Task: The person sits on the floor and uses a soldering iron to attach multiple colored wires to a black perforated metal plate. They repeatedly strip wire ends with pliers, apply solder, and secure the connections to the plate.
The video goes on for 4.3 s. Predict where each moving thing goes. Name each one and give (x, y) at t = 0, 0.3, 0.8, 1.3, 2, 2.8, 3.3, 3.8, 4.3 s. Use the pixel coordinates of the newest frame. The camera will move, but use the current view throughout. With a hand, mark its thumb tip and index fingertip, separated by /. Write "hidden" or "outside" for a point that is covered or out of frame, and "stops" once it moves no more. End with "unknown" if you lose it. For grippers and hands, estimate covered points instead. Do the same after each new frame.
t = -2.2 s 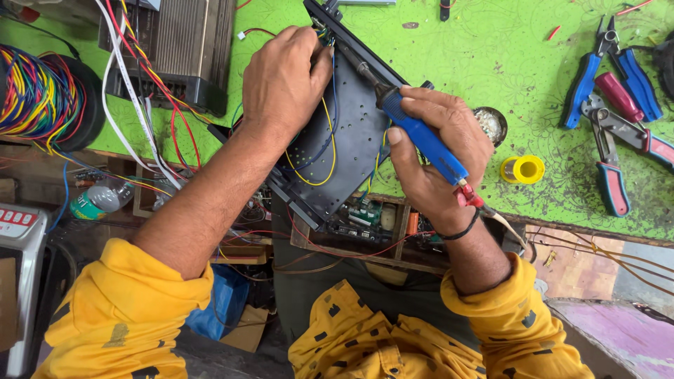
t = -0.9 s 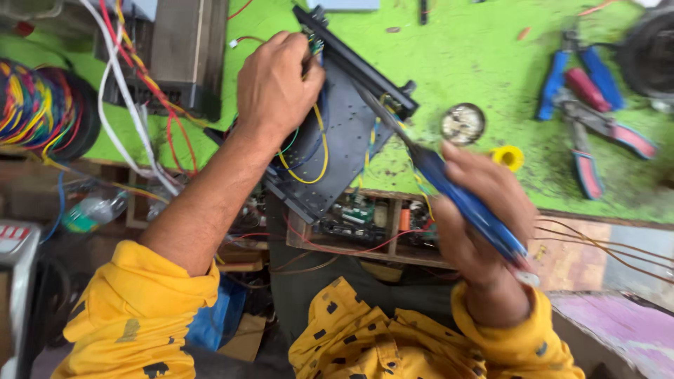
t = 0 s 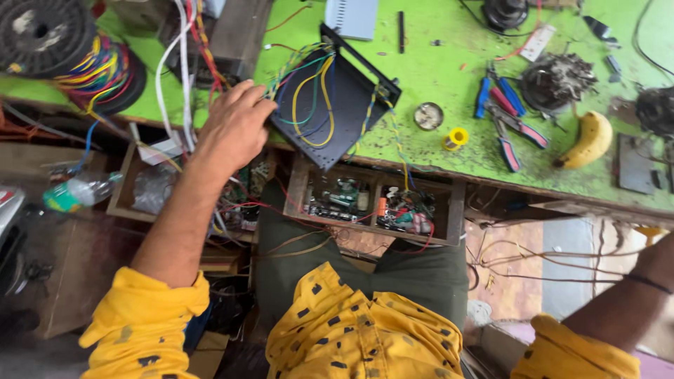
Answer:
black perforated metal chassis: (332, 105) (334, 108) (347, 122) (339, 134) (353, 133) (365, 122) (368, 101) stops
yellow, green and blue wire bundle: (321, 116) (321, 116) (321, 116) (323, 140) (345, 111) (357, 85) (381, 91) (387, 86) (362, 72)
left hand: (259, 121)/(270, 102) (285, 152)/(271, 126) (356, 190)/(346, 182) (290, 106)/(283, 77) (300, 105)/(295, 81) (303, 103)/(295, 79) (396, 116)/(409, 99) (408, 117)/(424, 98) (424, 125)/(445, 91)
right hand: (667, 199)/(659, 199) (623, 214)/(620, 213) (454, 171)/(457, 172) (333, 114)/(340, 107) (384, 123)/(391, 114) (421, 121)/(416, 110) (430, 124)/(429, 115) (425, 123)/(424, 117) (495, 126)/(529, 99)

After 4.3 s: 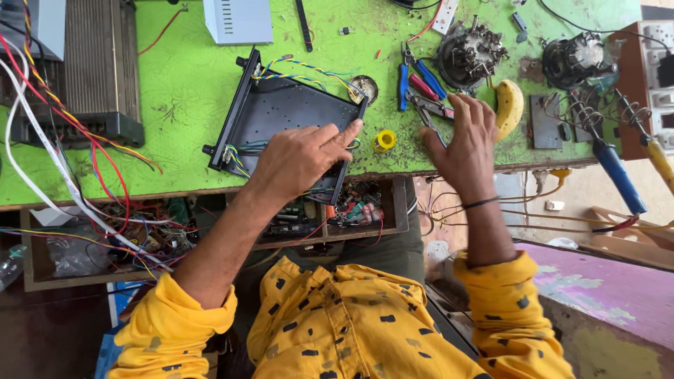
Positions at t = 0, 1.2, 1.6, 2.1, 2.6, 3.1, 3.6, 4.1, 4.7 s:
black perforated metal chassis: (286, 118) (286, 118) (286, 118) (286, 118) (286, 118) (286, 118) (286, 118) (286, 118) (296, 139)
blue-handled wire cutters: (415, 77) (456, 36) (408, 158) (398, 159) (397, 159) (397, 157) (427, 105) (424, 109) (420, 114)
yellow, green and blue wire bundle: (263, 146) (263, 155) (266, 152) (263, 151) (264, 151) (265, 151) (261, 153) (291, 153) (291, 153)
yellow, green and blue wire bundle: hidden hidden hidden hidden hidden hidden hidden (246, 116) (288, 105)
left hand: (348, 159)/(361, 122) (355, 169)/(361, 145) (352, 170)/(360, 150) (351, 171)/(356, 155) (351, 173)/(358, 152) (353, 173)/(358, 156) (350, 154)/(340, 155) (281, 50)/(281, 59) (243, 137)/(230, 112)
right hand: (419, 131)/(446, 100) (446, 59)/(443, 45) (408, 177)/(389, 146) (397, 179)/(380, 149) (399, 178)/(380, 149) (393, 174)/(392, 160) (411, 126)/(424, 101) (334, 121)/(343, 78) (286, 109)/(287, 103)

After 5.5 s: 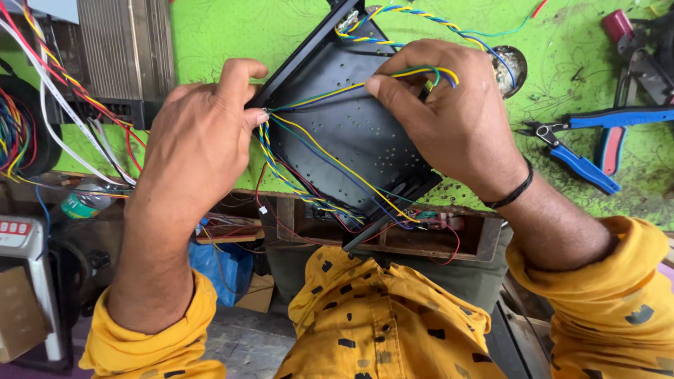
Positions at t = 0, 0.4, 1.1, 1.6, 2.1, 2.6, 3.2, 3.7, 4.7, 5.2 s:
black perforated metal chassis: (348, 126) (353, 129) (330, 161) (313, 172) (313, 171) (340, 149) (335, 153) (328, 155) (326, 150) (338, 150)
yellow, green and blue wire bundle: (363, 84) (367, 84) (290, 118) (260, 124) (246, 134) (281, 110) (277, 125) (277, 122) (280, 137) (292, 138)
left hand: (257, 109)/(254, 71) (274, 113)/(283, 84) (270, 102)/(272, 75) (148, 148)/(130, 126) (241, 147)/(220, 135) (261, 123)/(260, 121) (259, 121)/(259, 119) (257, 121)/(258, 118) (264, 126)/(271, 125) (277, 135)/(284, 122)
right hand: (369, 81)/(381, 79) (376, 84)/(391, 81) (291, 123)/(291, 110) (271, 135)/(270, 118) (258, 130)/(270, 131) (279, 116)/(290, 129) (272, 130)/(282, 138) (277, 123)/(287, 137) (289, 150)/(292, 144) (276, 146)/(294, 151)

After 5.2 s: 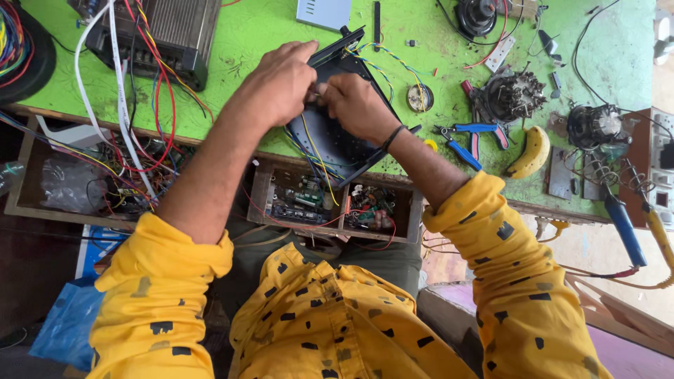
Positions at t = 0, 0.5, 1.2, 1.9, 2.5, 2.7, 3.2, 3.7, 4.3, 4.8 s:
yellow, green and blue wire bundle: (318, 95) (317, 94) (332, 94) (338, 98) (337, 95) (335, 96) (342, 97) (337, 105) (345, 101) (343, 112)
left hand: (300, 97)/(307, 89) (306, 94)/(312, 87) (316, 93)/(313, 93) (322, 104)/(329, 97) (329, 104)/(329, 100) (321, 97)/(317, 98) (330, 95)/(325, 94) (321, 112)/(333, 105) (327, 109)/(334, 100) (326, 111)/(332, 111)
right hand: (317, 89)/(322, 100) (326, 92)/(331, 91) (330, 92)/(336, 107) (337, 104)/(348, 92) (347, 103)/(352, 97) (342, 93)/(350, 103) (339, 103)/(346, 96) (336, 104)/(343, 121) (350, 99)/(353, 125) (356, 122)/(358, 121)

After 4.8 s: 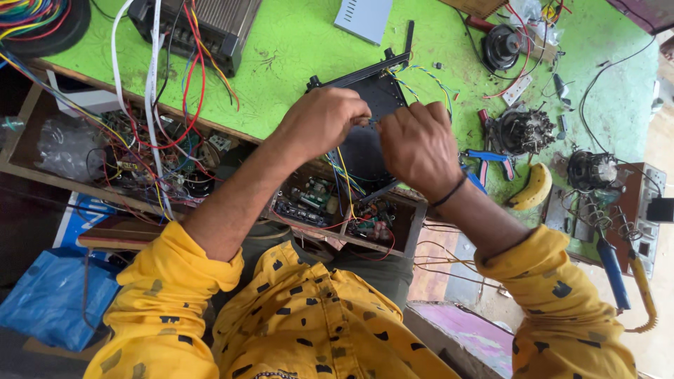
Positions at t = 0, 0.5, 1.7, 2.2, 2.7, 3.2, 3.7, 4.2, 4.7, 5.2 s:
yellow, green and blue wire bundle: (344, 174) (344, 174) (344, 174) (344, 174) (344, 174) (344, 174) (344, 174) (344, 174) (344, 174) (374, 197)
yellow, green and blue wire bundle: (374, 121) (377, 128) (377, 141) (375, 146) (380, 146) (378, 154) (384, 161) (378, 160) (377, 118) (382, 113)
left hand: (358, 118)/(363, 118) (367, 132)/(368, 128) (367, 147)/(369, 143) (368, 150)/(378, 137) (378, 151)/(385, 139) (373, 154)/(378, 145) (375, 158)/(384, 152) (371, 163)/(381, 155) (339, 98)/(346, 85) (324, 102)/(341, 92)
right hand: (385, 133)/(387, 132) (381, 141)/(395, 140) (381, 159)/(396, 131) (392, 136)/(391, 161) (397, 135)/(392, 163) (396, 149)/(399, 176) (397, 165)/(408, 177) (403, 173)/(401, 154) (435, 121)/(436, 121) (320, 140)/(340, 136)

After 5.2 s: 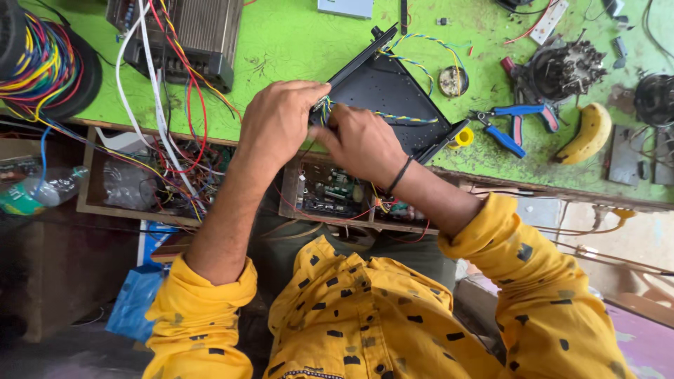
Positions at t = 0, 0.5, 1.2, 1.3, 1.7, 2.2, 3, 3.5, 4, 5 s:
black perforated metal chassis: (384, 105) (390, 104) (376, 122) (373, 123) (395, 107) (391, 103) (388, 104) (384, 103) (384, 104) (378, 108)
yellow, green and blue wire bundle: (371, 187) (359, 171) (352, 106) (358, 107) (347, 102) (343, 107) (374, 109) (356, 117) (323, 119) hidden
left hand: (310, 98)/(326, 83) (313, 105)/(326, 84) (343, 99)/(337, 73) (338, 112)/(333, 100) (328, 103)/(334, 97) (328, 107)/(334, 97) (337, 113)/(344, 101) (331, 107)/(336, 103) (334, 106)/(328, 109) (358, 99)/(349, 95)
right hand: (317, 137)/(338, 128) (328, 118)/(339, 101) (369, 107)/(372, 127) (374, 105)/(383, 117) (349, 121)/(351, 113) (356, 124)/(359, 115) (345, 107)/(343, 125) (352, 134)/(345, 132) (355, 122)/(362, 120) (366, 112)/(368, 121)

